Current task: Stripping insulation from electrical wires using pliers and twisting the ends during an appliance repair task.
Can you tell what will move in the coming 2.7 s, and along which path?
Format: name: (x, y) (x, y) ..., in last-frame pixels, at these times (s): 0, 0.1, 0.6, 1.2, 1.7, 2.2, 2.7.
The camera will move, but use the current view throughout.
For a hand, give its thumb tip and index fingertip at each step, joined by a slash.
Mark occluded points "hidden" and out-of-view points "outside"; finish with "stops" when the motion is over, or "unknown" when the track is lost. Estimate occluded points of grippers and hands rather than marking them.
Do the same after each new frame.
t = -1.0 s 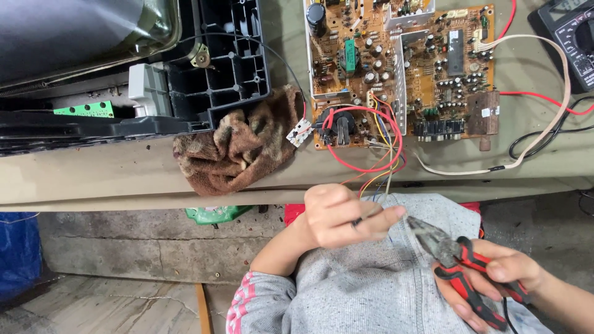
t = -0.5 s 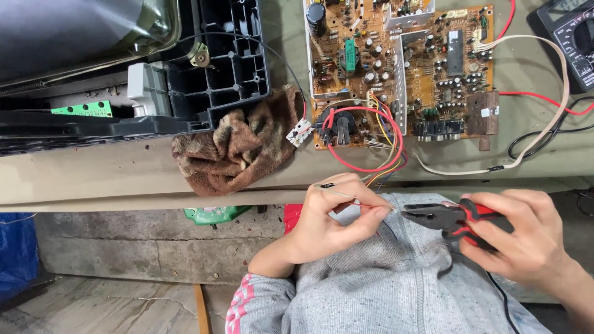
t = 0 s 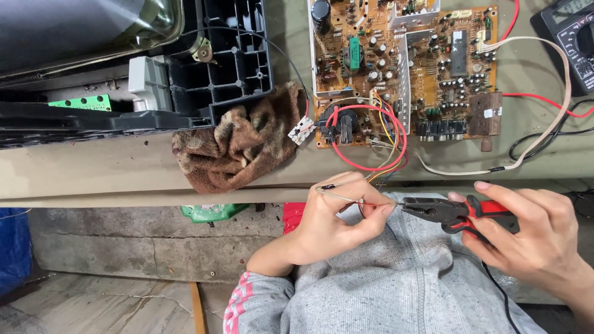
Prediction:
red and black pliers: (462, 214) (461, 214) (463, 213) (460, 228) (468, 272) (502, 220) (540, 64)
bundle of thin colored wires: (379, 175) (378, 175) (377, 175) (382, 177) (384, 183) (386, 181) (396, 189)
left hand: (387, 207)/(387, 211) (387, 206)/(387, 210) (388, 204)/(386, 210) (389, 210)/(391, 215) (403, 225)/(362, 246) (397, 234)/(403, 225) (366, 276)/(381, 260)
right hand: (463, 229)/(477, 220) (462, 228)/(475, 219) (466, 233)/(480, 220) (471, 251)/(475, 232) (498, 277)/(508, 298) (517, 247)/(510, 257) (522, 98)/(553, 99)

